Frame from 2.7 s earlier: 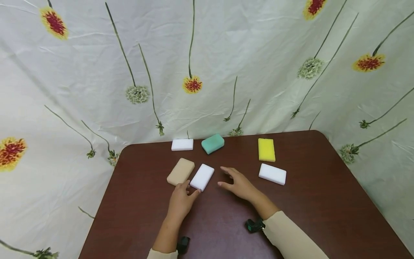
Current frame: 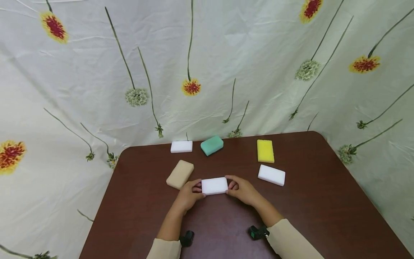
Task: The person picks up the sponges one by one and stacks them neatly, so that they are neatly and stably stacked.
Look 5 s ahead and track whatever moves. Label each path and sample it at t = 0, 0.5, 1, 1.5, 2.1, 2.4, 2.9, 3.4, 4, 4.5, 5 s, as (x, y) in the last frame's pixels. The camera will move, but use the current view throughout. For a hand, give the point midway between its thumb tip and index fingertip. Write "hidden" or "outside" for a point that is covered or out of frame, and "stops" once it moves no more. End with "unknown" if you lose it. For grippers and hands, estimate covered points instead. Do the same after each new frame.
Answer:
right hand: (217, 184) (217, 184) (219, 183) (227, 178) (241, 171) (248, 169) (259, 168) (267, 168) (269, 171) (268, 174) (268, 176)

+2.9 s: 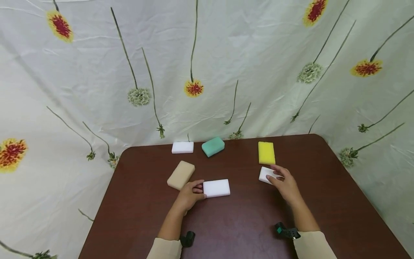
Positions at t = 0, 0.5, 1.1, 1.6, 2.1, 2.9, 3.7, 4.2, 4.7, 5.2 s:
white sponge: (270, 176) (270, 176) (272, 177) (272, 177) (272, 177) (269, 177) (260, 173) (253, 174) (244, 177) (233, 180)
right hand: (260, 169) (268, 169) (270, 173) (269, 176) (269, 178) (265, 179) (257, 175) (252, 176) (242, 177) (231, 181)

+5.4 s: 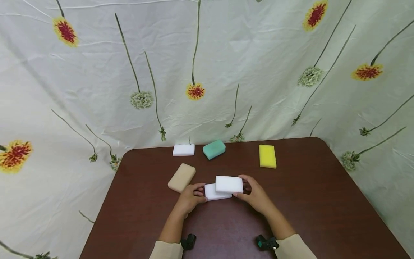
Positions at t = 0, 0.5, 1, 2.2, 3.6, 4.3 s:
white sponge: (229, 184) (222, 187) (220, 188) stops
right hand: (228, 184) (221, 186) (218, 186) (217, 187) (227, 176) (243, 166)

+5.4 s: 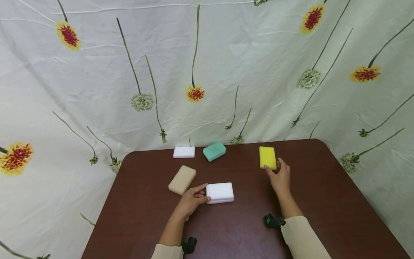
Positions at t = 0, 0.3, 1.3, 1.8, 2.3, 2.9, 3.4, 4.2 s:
yellow sponge: (268, 158) (268, 158) (268, 158) (268, 158) (266, 158) (268, 158) (264, 158) (247, 166)
right hand: (263, 161) (264, 163) (261, 163) (261, 163) (262, 162) (267, 162) (265, 162) (252, 169)

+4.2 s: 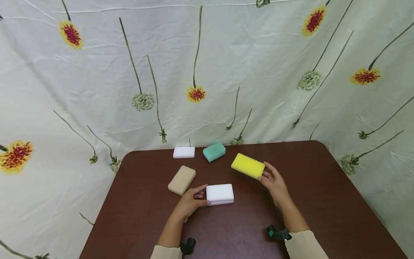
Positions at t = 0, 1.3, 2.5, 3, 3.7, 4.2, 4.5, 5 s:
white sponge: (220, 193) (221, 201) (220, 202) (220, 203) (220, 199) stops
yellow sponge: (248, 166) (222, 189) (219, 191) (219, 191) (220, 190) stops
left hand: (201, 193) (201, 193) (199, 190) (199, 191) (195, 191) (178, 183) (171, 183) (169, 185)
right hand: (252, 169) (227, 185) (223, 187) (221, 187) (223, 187) stops

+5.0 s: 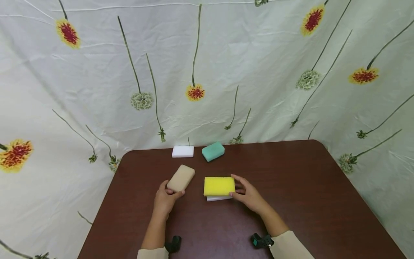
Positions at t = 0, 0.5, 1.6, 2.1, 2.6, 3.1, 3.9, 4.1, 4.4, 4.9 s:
yellow sponge: (219, 186) (219, 186) (219, 187) (218, 187) (218, 187) (218, 189) (218, 196) stops
beige sponge: (180, 179) (181, 179) (180, 182) (181, 179) (191, 175) (202, 178) (215, 184) stops
left hand: (167, 185) (168, 187) (165, 186) (165, 182) (171, 178) (182, 181) (195, 184) stops

